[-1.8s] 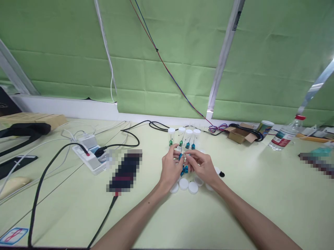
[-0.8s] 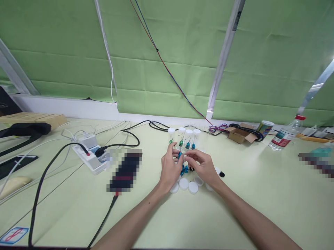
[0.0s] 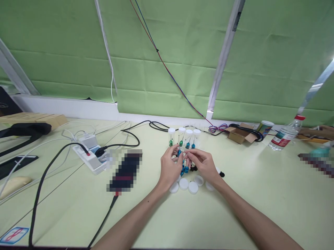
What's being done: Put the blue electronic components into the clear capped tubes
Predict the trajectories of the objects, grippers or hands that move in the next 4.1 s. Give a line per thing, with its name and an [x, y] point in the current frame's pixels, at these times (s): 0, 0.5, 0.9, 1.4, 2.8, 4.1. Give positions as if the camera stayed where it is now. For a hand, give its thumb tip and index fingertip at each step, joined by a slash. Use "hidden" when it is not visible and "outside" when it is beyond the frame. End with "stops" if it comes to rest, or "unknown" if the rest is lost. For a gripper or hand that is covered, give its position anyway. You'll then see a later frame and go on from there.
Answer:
left hand: [184, 153]/[181, 145] [184, 152]/[182, 147] [186, 152]/[183, 148] [180, 148]/[182, 150] [183, 149]/[183, 151] [188, 153]/[185, 151]
right hand: [189, 154]/[184, 154] [192, 151]/[187, 150] [194, 149]/[189, 148] [192, 151]/[188, 150] [192, 152]/[190, 152] [196, 148]/[194, 151]

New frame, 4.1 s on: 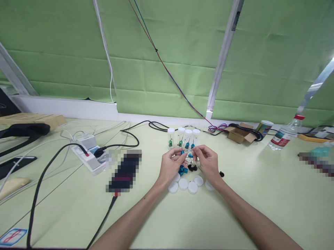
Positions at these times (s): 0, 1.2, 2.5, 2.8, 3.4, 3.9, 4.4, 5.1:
right hand: [196, 148]/[193, 151] [193, 149]/[190, 149] [193, 151]/[196, 159] [193, 151]/[196, 159] [192, 151]/[190, 154] [193, 149]/[193, 155] [192, 155]/[195, 163] [200, 165]/[196, 165]

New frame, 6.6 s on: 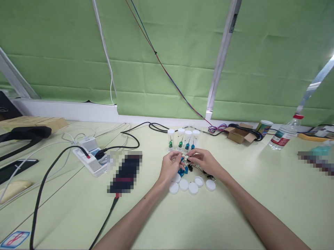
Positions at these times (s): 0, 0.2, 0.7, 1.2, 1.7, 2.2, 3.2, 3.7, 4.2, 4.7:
right hand: [190, 158]/[189, 159] [188, 158]/[188, 159] [185, 162]/[187, 162] [185, 166]/[185, 158] [184, 166]/[187, 159] [184, 163]/[187, 158] [186, 159]/[187, 159] [186, 160]/[186, 157] [186, 158]/[187, 158] [187, 155]/[187, 157]

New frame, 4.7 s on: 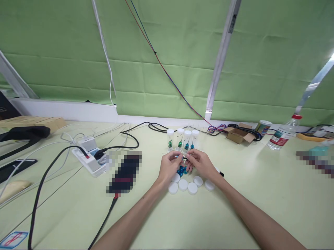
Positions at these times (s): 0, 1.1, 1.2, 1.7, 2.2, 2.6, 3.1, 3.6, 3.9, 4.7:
left hand: [185, 155]/[184, 156] [187, 157]/[183, 155] [187, 157]/[183, 155] [187, 157]/[183, 155] [186, 156]/[183, 154] [186, 154]/[183, 154] [184, 152]/[181, 153] [181, 151]/[179, 153] stops

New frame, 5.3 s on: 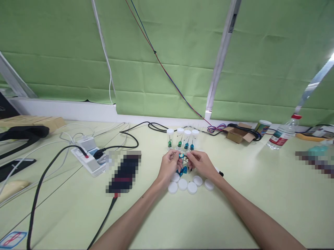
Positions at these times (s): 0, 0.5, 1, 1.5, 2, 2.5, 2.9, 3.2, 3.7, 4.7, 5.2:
right hand: [187, 153]/[189, 163] [189, 151]/[191, 163] [187, 153]/[186, 152] [186, 154]/[188, 158] [188, 152]/[187, 155] [186, 154]/[187, 160] [186, 156]/[186, 153] [186, 156]/[186, 155] [187, 153]/[189, 162] [186, 154]/[189, 166] [185, 156]/[185, 155]

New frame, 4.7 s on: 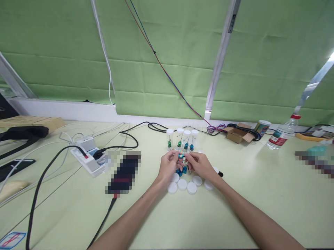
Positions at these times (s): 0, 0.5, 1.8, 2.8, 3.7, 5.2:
right hand: [186, 154]/[189, 166] [185, 156]/[185, 155] [186, 154]/[190, 166] [187, 152]/[188, 162] [186, 154]/[190, 167] [187, 154]/[186, 157]

